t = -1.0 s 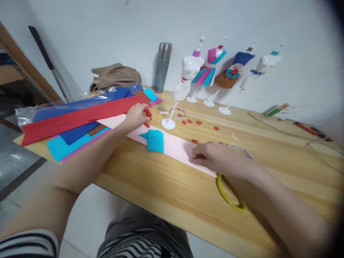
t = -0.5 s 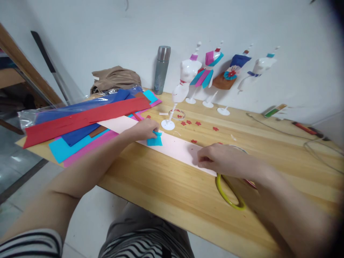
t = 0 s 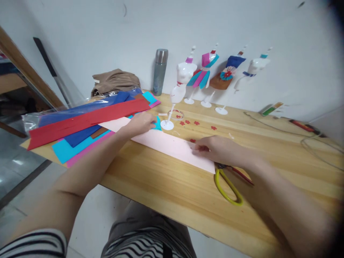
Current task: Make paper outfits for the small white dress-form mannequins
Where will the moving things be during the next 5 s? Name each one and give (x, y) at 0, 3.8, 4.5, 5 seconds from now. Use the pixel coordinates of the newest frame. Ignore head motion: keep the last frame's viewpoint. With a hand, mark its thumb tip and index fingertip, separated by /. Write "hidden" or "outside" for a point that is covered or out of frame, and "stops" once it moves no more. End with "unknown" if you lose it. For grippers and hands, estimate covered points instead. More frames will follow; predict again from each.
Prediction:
long pale pink paper sheet: (161, 142) (177, 159) (182, 178) (180, 178)
scissors with red and yellow handles: (221, 171) (221, 171) (221, 171) (228, 161)
white tape roll: (236, 148) (236, 148) (231, 147) (234, 138)
right hand: (197, 152)/(198, 155) (245, 155)/(239, 157) (223, 150)/(232, 157) (238, 160)/(236, 161)

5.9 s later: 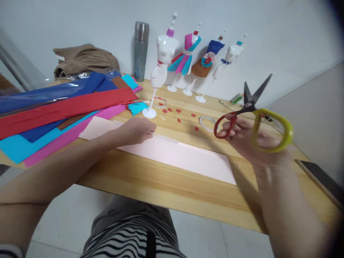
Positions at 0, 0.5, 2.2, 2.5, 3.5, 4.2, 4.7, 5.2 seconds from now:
long pale pink paper sheet: (156, 149) (158, 145) (152, 148) (152, 152) (152, 147) (149, 146) stops
scissors with red and yellow handles: (249, 109) hidden (194, 157) (198, 152) (211, 137) (189, 139) (186, 138) (185, 137)
left hand: (148, 134)/(146, 137) (149, 129)/(145, 132) (129, 129)/(135, 131) (128, 138)/(130, 136) (134, 131)/(132, 131) (132, 130)/(138, 130) stops

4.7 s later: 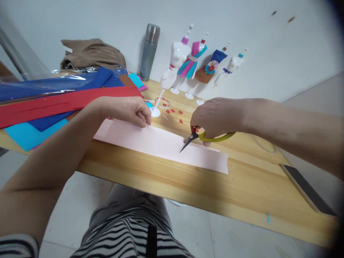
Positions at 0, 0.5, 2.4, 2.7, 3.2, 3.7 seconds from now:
left hand: (141, 127)/(146, 127) (141, 126)/(146, 126) (147, 133)/(143, 133) stops
right hand: (191, 132)/(200, 126) (205, 135)/(201, 130) (201, 125)/(201, 128) (197, 128)/(194, 130) unknown

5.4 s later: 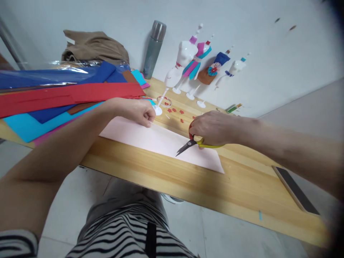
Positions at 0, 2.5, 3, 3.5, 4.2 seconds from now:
long pale pink paper sheet: (156, 140) (113, 108) (116, 111) stops
scissors with red and yellow handles: (192, 143) (178, 125) (188, 126) (191, 127) (196, 127)
left hand: (148, 124)/(145, 126) (149, 120)/(152, 122) (155, 121)/(154, 124) (157, 116)/(157, 118) (155, 119)/(154, 124)
right hand: (200, 140)/(194, 140) (172, 128)/(178, 129) (181, 130)/(184, 129) unknown

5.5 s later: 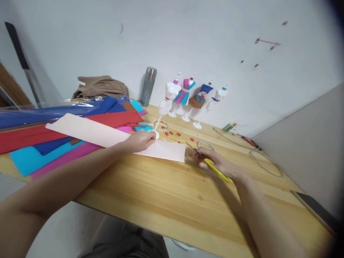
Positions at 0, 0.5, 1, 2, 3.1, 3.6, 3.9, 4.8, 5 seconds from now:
scissors with red and yellow handles: hidden (201, 166) (193, 169) (192, 169) (194, 168) hidden hidden (190, 168) (189, 167)
left hand: (154, 140)/(151, 144) (153, 142)/(152, 145) (154, 141)/(154, 143) (154, 141)/(153, 142) (154, 142)/(152, 144) (154, 143)/(152, 144) (154, 147)/(154, 145) (153, 144)/(151, 145) (153, 144)/(151, 144)

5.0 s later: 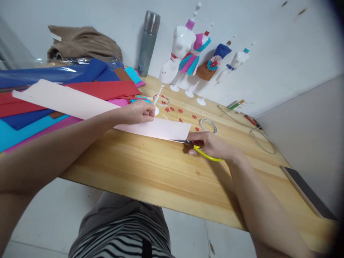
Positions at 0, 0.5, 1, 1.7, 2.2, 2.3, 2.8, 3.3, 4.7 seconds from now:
scissors with red and yellow handles: (190, 143) (190, 144) (189, 142) (186, 142) (186, 142) (186, 142) (186, 140) hidden (180, 145)
right hand: (187, 153)/(185, 150) (188, 152)/(181, 147) (186, 152)/(177, 143) (184, 150)/(185, 149) (185, 149)/(186, 151) (186, 149)/(186, 151) (187, 150)/(185, 144) unknown

